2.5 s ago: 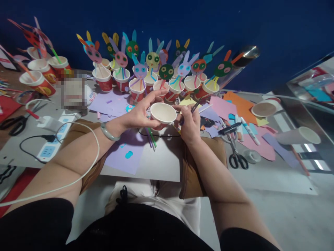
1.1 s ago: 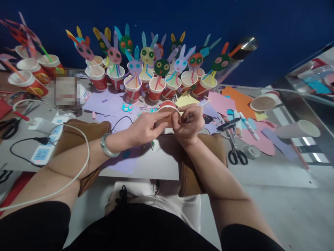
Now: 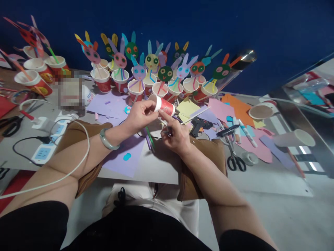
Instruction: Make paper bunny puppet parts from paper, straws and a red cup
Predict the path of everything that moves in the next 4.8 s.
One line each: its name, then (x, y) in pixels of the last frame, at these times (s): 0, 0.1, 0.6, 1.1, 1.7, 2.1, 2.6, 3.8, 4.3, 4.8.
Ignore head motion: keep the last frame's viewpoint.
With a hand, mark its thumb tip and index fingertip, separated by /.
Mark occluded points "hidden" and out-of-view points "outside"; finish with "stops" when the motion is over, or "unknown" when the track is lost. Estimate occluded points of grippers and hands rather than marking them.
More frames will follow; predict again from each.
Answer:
red paper cup: (164, 107) (160, 107) (159, 119) (155, 124) (154, 116) (152, 117) (153, 115) (149, 110) (150, 111) (155, 104)
purple-handled thread snips: (170, 130) (170, 130) (186, 119) (174, 119) (166, 120) (165, 120) (164, 118) (160, 117) (161, 119) (167, 115)
left hand: (160, 112)/(159, 114) (158, 111)/(157, 114) (159, 116)/(154, 119) (156, 123)/(154, 125) (157, 112)/(152, 115) (154, 111)/(153, 114) (155, 112)/(158, 114) (156, 116)/(154, 119) (156, 116)/(155, 119) (162, 116)/(161, 96)
right hand: (162, 131)/(162, 129) (163, 129)/(162, 126) (168, 118)/(176, 119) (160, 120)/(165, 122) (161, 120)/(162, 124) (158, 122)/(160, 123) (160, 120)/(161, 124) (157, 120)/(161, 126) (157, 120)/(161, 125) (163, 117)/(163, 121)

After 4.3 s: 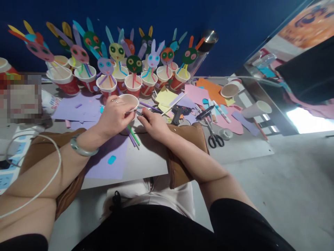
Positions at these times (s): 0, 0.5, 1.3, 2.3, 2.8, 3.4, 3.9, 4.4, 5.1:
red paper cup: (126, 107) (127, 99) (127, 101) (116, 91) (120, 93) (116, 89) (125, 97) (126, 98) (125, 95)
purple-handled thread snips: (139, 113) (143, 108) (146, 109) hidden hidden (153, 92) (145, 107) (143, 107) (141, 106)
left hand: (133, 112)/(134, 115) (138, 110)/(132, 89) (140, 116)/(130, 90) (132, 104)/(118, 83) (134, 107)/(123, 85) (128, 105)/(117, 77) (128, 102)/(131, 90) (131, 104)/(133, 91) (135, 109)/(127, 89)
right hand: (136, 115)/(141, 120) (138, 110)/(141, 116) (140, 111)/(145, 114) unknown

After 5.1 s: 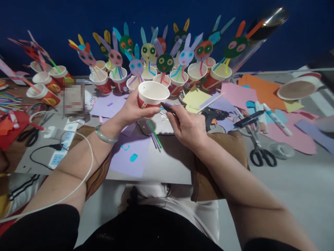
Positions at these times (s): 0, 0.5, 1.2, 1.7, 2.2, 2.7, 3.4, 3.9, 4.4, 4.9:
red paper cup: (152, 97) (152, 97) (149, 100) (149, 103) stops
purple-handled thread snips: (168, 108) (168, 108) (170, 111) (171, 112) (168, 114) (170, 116) stops
left hand: (163, 111)/(155, 90) (161, 117)/(153, 84) (153, 124)/(157, 91) (152, 131)/(155, 91) (151, 133)/(156, 96) (151, 131)/(155, 98) (151, 132)/(156, 96) (151, 132)/(155, 97) (151, 131)/(155, 95) (152, 129)/(155, 97)
right hand: (167, 113)/(168, 113) (165, 109)/(167, 118) (166, 115)/(169, 115) (166, 116)/(168, 116) (164, 119)/(166, 119) (164, 118)/(165, 121) (165, 118)/(164, 115) (164, 118)/(164, 116) (163, 120)/(167, 116) (163, 119)/(162, 117)

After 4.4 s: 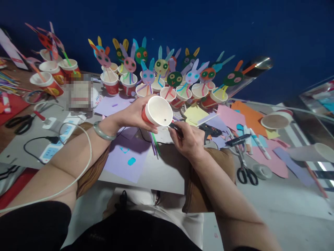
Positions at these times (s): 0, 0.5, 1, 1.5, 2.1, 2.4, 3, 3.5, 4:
red paper cup: (157, 112) (156, 112) (157, 114) (157, 114) (156, 115) (153, 110) (165, 126) (171, 120) (165, 119)
purple-handled thread snips: (175, 128) (175, 127) (171, 129) (170, 130) (174, 130) (195, 121) (195, 119) (188, 113) (186, 115)
left hand: (157, 139)/(163, 106) (158, 137)/(163, 107) (155, 140)/(164, 106) (154, 141)/(166, 106) (153, 141)/(163, 104) (151, 136)/(162, 97) (157, 140)/(170, 119) (168, 119)/(169, 107) (169, 137)/(168, 105)
right hand: (167, 129)/(171, 126) (168, 129)/(166, 126) (168, 129)/(164, 133) (170, 128)/(165, 136) (168, 130)/(166, 127) (195, 124)/(181, 118) (186, 123)/(177, 117) (177, 115)/(182, 119) (181, 118)/(176, 118)

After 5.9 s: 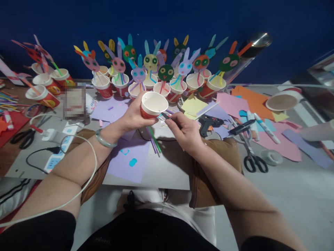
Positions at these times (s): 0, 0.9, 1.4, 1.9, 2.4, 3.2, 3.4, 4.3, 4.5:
red paper cup: (153, 107) (154, 106) (147, 100) (160, 117) (161, 110) (156, 110) (155, 113) (154, 117) (154, 117)
purple-handled thread snips: (166, 116) (170, 119) (169, 115) (186, 114) (188, 117) (169, 122) (165, 123) (162, 125) (162, 125)
left hand: (159, 121)/(155, 97) (160, 122)/(154, 94) (158, 112)/(151, 93) (162, 117)/(162, 92) (165, 129)/(162, 97) (158, 120)/(160, 99) (156, 122)/(161, 102) (157, 126)/(162, 109) (159, 123)/(162, 108)
right hand: (164, 119)/(169, 125) (162, 120)/(168, 124) (164, 118)/(170, 122) (162, 124)/(174, 116) (166, 123)/(176, 121) (164, 124)/(168, 121) (163, 125)/(166, 125) (160, 127)/(166, 131) (160, 127)/(168, 132)

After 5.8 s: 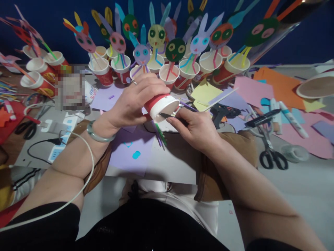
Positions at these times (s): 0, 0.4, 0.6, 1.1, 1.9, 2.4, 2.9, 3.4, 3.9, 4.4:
red paper cup: (161, 106) (160, 99) (160, 92) (158, 96) (162, 110) (166, 108) (164, 100) (167, 93) (164, 91) (168, 89)
purple-handled thread snips: (170, 116) (176, 111) (195, 105) (191, 110) (188, 108) (186, 108) (177, 104) (180, 111) (177, 117) (181, 116)
left hand: (162, 117)/(170, 93) (163, 116)/(169, 80) (163, 114)/(160, 72) (166, 99)/(163, 88) (169, 113)/(167, 91) (169, 102)/(157, 103) (167, 99)/(164, 94) (167, 104)/(152, 100) (168, 96)/(157, 101) (168, 100)/(158, 104)
right hand: (167, 118)/(172, 122) (175, 115)/(180, 119) (191, 113)/(190, 112) (179, 111)/(187, 112) (171, 110)/(187, 111) (172, 109)/(183, 112) (180, 107)/(182, 113) (180, 105)/(180, 116) (178, 101)/(170, 119) (182, 98)/(172, 119)

